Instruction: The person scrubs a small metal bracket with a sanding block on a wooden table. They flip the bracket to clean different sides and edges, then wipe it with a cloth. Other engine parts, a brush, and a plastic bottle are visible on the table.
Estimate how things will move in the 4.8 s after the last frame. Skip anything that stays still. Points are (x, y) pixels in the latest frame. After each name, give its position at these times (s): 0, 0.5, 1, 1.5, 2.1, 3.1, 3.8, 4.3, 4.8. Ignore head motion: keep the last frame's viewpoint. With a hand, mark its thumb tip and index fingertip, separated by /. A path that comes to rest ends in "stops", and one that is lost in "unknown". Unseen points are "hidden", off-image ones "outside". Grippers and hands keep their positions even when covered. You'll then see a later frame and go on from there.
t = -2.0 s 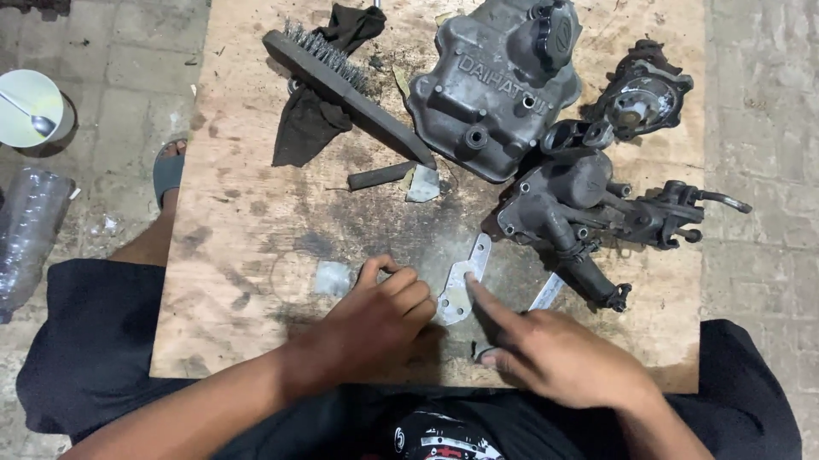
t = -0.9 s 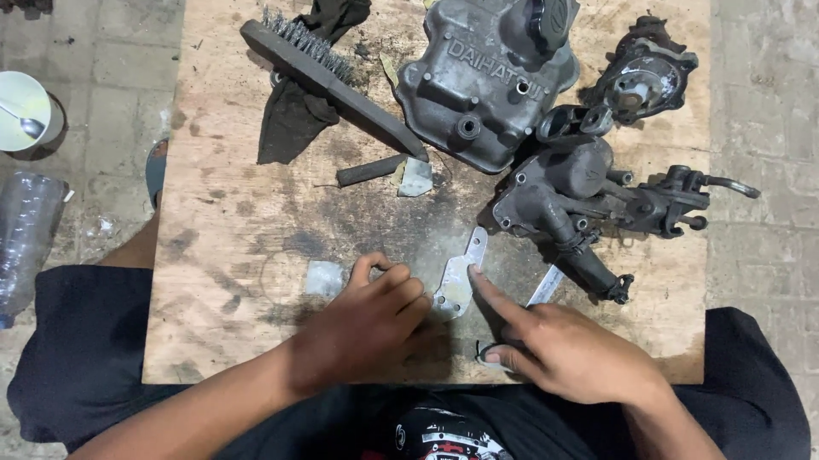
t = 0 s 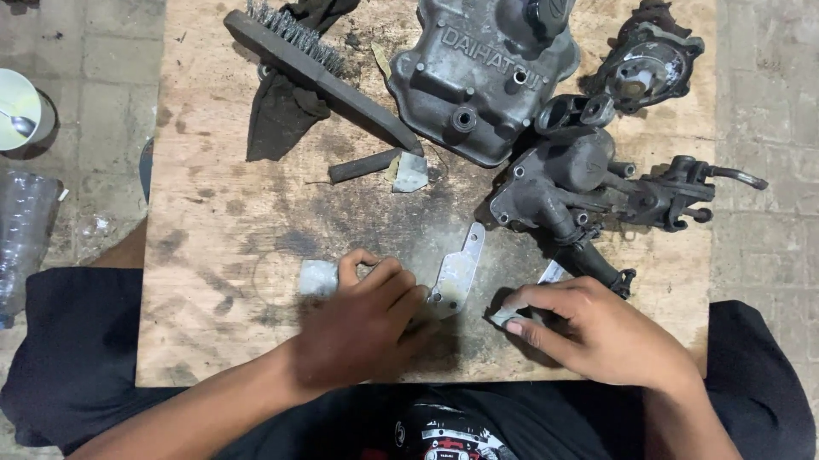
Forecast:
flat metal bracket with holes: (450, 286) (455, 303) stops
folded gray sandpaper piece: (504, 317) (495, 290) (481, 284) (456, 309) (467, 295) (479, 292) (472, 299) (464, 309) (461, 315)
left hand: (439, 331)/(419, 315) (441, 344)/(418, 323) (437, 341)/(419, 313) (443, 354)/(424, 312) stops
right hand: (515, 330)/(501, 321) (508, 309)/(500, 291) (490, 292)/(486, 285) (466, 320)/(457, 313) (476, 303)/(465, 312) (493, 308)/(489, 310) (479, 322)/(472, 320) (469, 327)/(463, 327) (458, 343)/(453, 326)

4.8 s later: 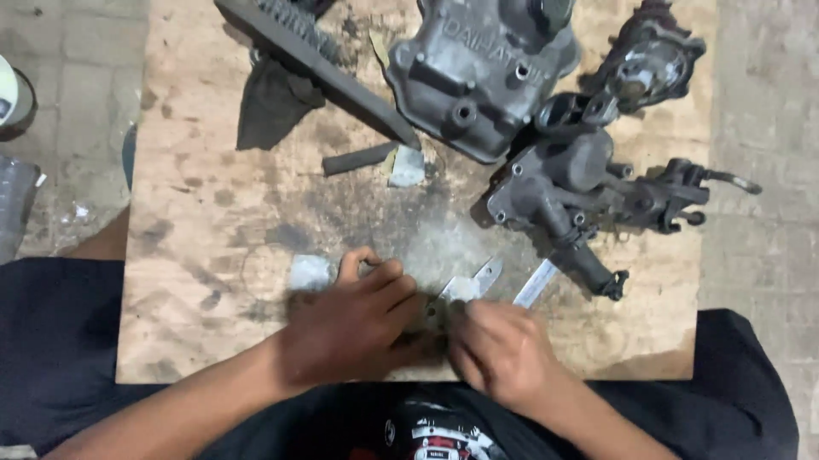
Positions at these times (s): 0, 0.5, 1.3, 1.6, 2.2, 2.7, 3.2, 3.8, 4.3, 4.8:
folded gray sandpaper piece: (456, 310) (459, 304) (443, 305) (440, 295) (469, 262) (477, 267) (482, 268) (483, 268) (482, 264) (470, 257)
left hand: (434, 348)/(419, 314) (434, 350)/(417, 312) (441, 336)/(398, 307) (437, 322)/(405, 299) (425, 313)/(412, 291) (439, 339)/(430, 289) (444, 349)/(442, 287) (451, 356)/(434, 293) (422, 319)/(395, 299) (435, 318)/(398, 303)
right hand: (452, 338)/(448, 321) (463, 325)/(467, 333) (443, 304)/(449, 331) (437, 309)/(439, 306) (484, 281)/(467, 261) (488, 287)/(472, 266) (483, 282)/(477, 277) (488, 272)/(483, 267) (491, 269)/(485, 264) (487, 262)/(475, 263)

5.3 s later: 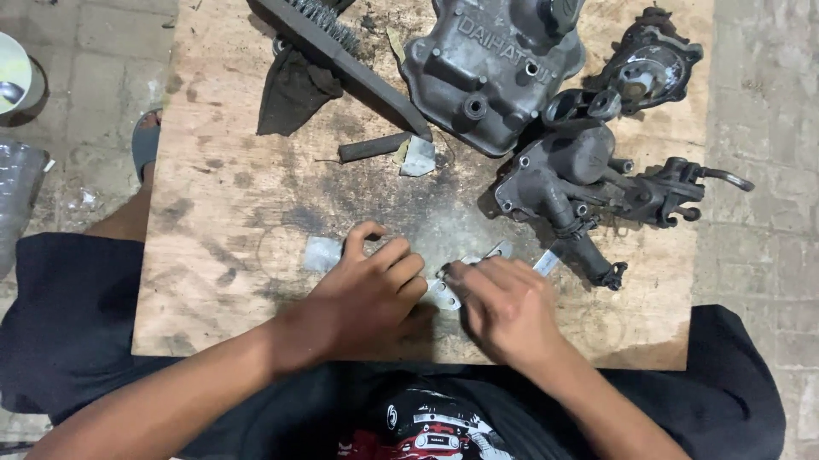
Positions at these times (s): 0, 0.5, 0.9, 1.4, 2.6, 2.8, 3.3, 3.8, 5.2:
flat metal bracket with holes: (442, 291) (444, 282) (446, 267) (446, 261) (447, 257) (452, 265) (451, 264) (455, 257) (452, 250)
folded gray sandpaper piece: (449, 272) (480, 252) (473, 258) (450, 273) (446, 275) (429, 300) (423, 304) (438, 288) (463, 291)
left hand: (433, 305)/(403, 292) (441, 306)/(405, 290) (441, 315)/(422, 278) (421, 331)/(435, 244) (409, 323)/(443, 251) (405, 319)/(444, 247) (409, 318)/(443, 245) (409, 316)/(443, 245) (443, 305)/(439, 284)
right hand: (467, 275)/(456, 281) (495, 252)/(485, 257) (481, 253)/(477, 251) (458, 276)/(461, 271) (458, 284)/(450, 269) (435, 303)/(429, 292) (425, 306)/(421, 301) (450, 297)/(452, 297) (470, 304)/(465, 284)

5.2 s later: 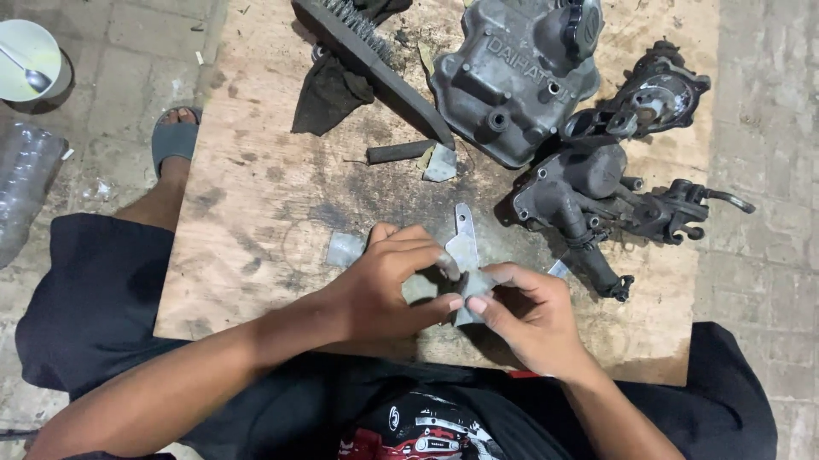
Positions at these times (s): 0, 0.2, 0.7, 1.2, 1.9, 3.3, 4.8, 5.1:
flat metal bracket with holes: (463, 257) (463, 257) (463, 257) (463, 257) (463, 257) (463, 257) (462, 277) (462, 278)
folded gray sandpaper piece: (472, 294) (467, 288) (464, 288) (463, 299) (458, 296) (480, 285) (456, 303) (448, 312)
left hand: (455, 304)/(450, 286) (452, 303)/(457, 276) (447, 287)/(446, 277) (447, 290)/(446, 278) (438, 283)/(445, 273) (457, 316)/(467, 289) (427, 339)/(462, 262) (430, 352)/(460, 258)
right hand: (477, 308)/(473, 289) (475, 305)/(472, 295) (476, 302)/(488, 249) (465, 368)/(471, 266) (490, 308)/(491, 268) (482, 296)/(487, 277) (447, 320)/(440, 316) (439, 339)/(433, 328)

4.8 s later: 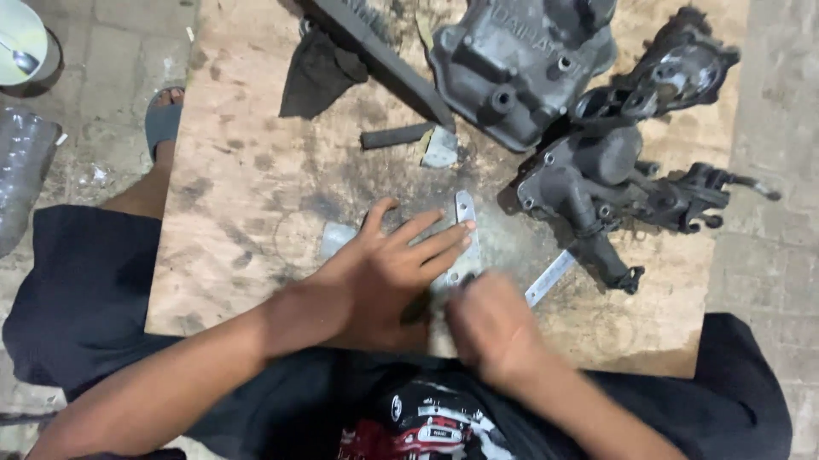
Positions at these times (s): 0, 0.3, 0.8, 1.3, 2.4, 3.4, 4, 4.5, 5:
folded gray sandpaper piece: (457, 290) (448, 299) (462, 287) (474, 269) (465, 287) (497, 260) (537, 266) (481, 279) (459, 287)
left hand: (427, 326)/(464, 246) (430, 338)/(462, 242) (422, 324)/(462, 244) (430, 322)/(462, 246) (420, 328)/(463, 243) (427, 325)/(463, 242) (426, 313)/(447, 280) (425, 307)/(440, 278) (431, 315)/(458, 239)
right hand: (447, 307)/(440, 303) (439, 326)/(432, 316) (455, 310)/(447, 306) (478, 278)/(468, 271) (460, 311)/(454, 311) (500, 277)/(493, 257) (531, 289)/(531, 277) (490, 297)/(482, 273) (467, 303)/(460, 283)

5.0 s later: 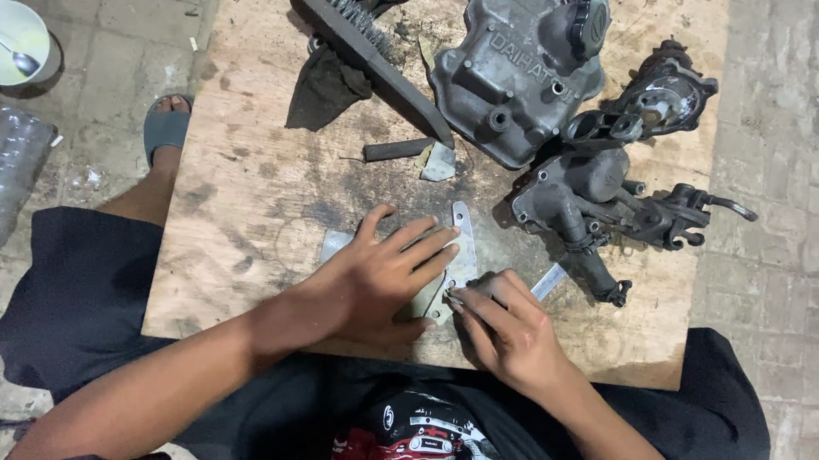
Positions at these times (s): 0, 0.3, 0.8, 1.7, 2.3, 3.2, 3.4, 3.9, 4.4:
folded gray sandpaper piece: (453, 296) (451, 299) (461, 297) (457, 316) (454, 305) (457, 283) (456, 288) (445, 304) (447, 298)
right hand: (460, 312)/(454, 292) (453, 306)/(449, 294) (463, 307)/(461, 296) (456, 319)/(455, 315) (449, 324)/(444, 308) (457, 300)/(454, 283) (455, 301)/(452, 286) (448, 316)/(444, 303) (450, 309)/(445, 295)

